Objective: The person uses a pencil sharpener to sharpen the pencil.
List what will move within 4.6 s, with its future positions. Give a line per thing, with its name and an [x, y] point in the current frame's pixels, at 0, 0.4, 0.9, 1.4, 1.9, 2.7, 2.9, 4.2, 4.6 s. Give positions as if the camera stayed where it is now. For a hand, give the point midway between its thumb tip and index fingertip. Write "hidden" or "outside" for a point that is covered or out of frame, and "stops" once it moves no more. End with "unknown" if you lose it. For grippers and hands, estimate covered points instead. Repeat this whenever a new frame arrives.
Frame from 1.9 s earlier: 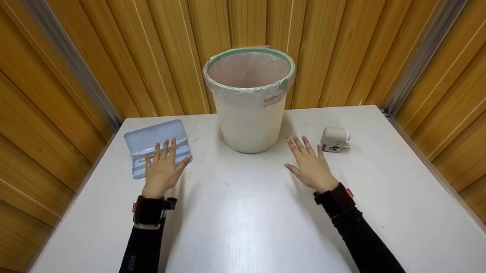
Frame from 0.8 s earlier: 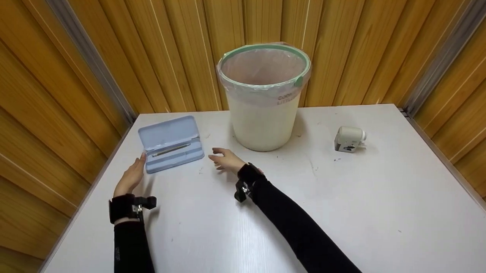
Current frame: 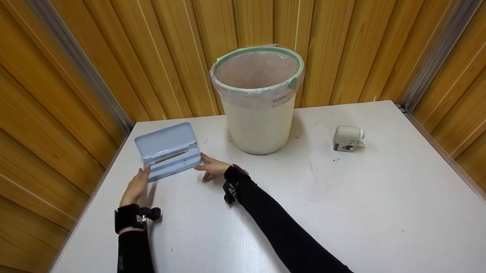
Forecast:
light blue pencil case: [168, 151] [168, 152] [172, 162] [182, 166] [195, 170] [223, 173] [235, 172] [254, 177] [255, 177]
wooden pencil: [169, 157] [169, 157] [172, 168] [182, 172] [195, 176] [222, 179] [233, 178] [252, 183] [253, 183]
left hand: [149, 169] [150, 171] [147, 182] [158, 190] [172, 195] [199, 196] [209, 195] [226, 197] [226, 197]
right hand: [203, 163] [201, 165] [207, 170] [217, 168] [232, 174] [258, 185] [273, 189] [294, 197] [294, 196]

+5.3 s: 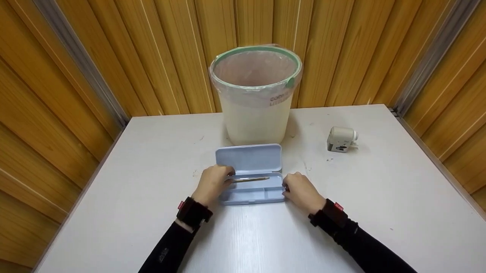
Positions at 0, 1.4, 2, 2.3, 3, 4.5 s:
wooden pencil: [248, 180] [243, 179] [246, 171] stops
white hand-crank pencil sharpener: [341, 140] [341, 140] [341, 140] [341, 140] [341, 139] [331, 156]
right hand: [288, 194] [288, 194] [292, 184] [309, 160] [340, 135] [331, 153]

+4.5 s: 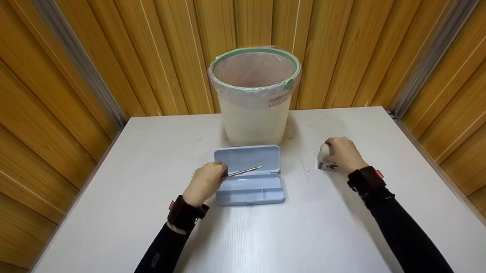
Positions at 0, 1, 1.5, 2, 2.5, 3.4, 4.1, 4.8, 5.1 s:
wooden pencil: [241, 171] [239, 171] [240, 172] [253, 172] [270, 174] [283, 173] [287, 172] stops
white hand-crank pencil sharpener: [330, 157] [313, 177] stops
left hand: [228, 181] [226, 179] [226, 179] [240, 179] [257, 178] [272, 177] [275, 174] [275, 173] [280, 175]
right hand: [329, 155] [313, 176] [313, 176] [313, 176] [313, 176] [313, 176] stops

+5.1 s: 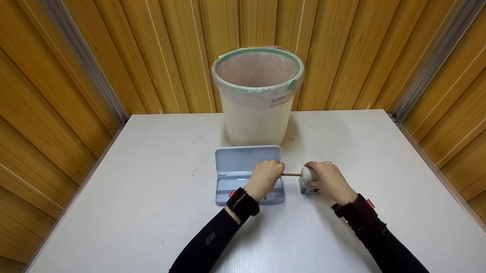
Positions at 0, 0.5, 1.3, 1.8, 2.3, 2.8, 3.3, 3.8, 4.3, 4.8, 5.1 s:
left hand: [281, 175] [291, 179] [323, 177] stops
right hand: [311, 179] [311, 180] [333, 185] [333, 186] [336, 194] [341, 196] [343, 197] [344, 191] [344, 178] [337, 165] [335, 164]

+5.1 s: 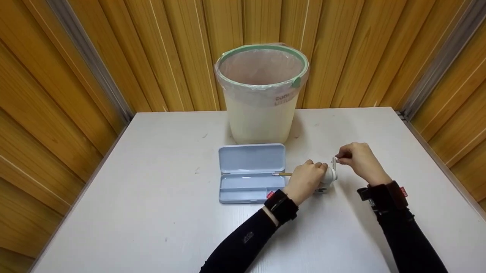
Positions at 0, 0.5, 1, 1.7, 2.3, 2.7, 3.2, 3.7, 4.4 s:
right hand: [340, 163] [338, 164] [336, 171] [338, 185] [341, 194] [345, 197] [347, 195] stops

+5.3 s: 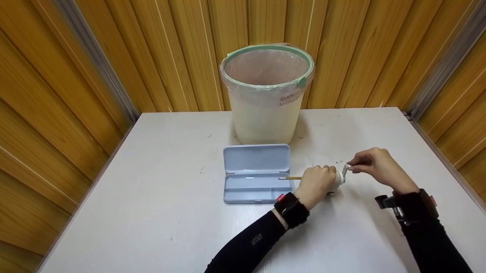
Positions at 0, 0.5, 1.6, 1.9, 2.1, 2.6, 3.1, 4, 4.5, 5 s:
right hand: [354, 172] [350, 166] [343, 178] [344, 182] [345, 186] [347, 194] [349, 200] [354, 198] [356, 194] [355, 191]

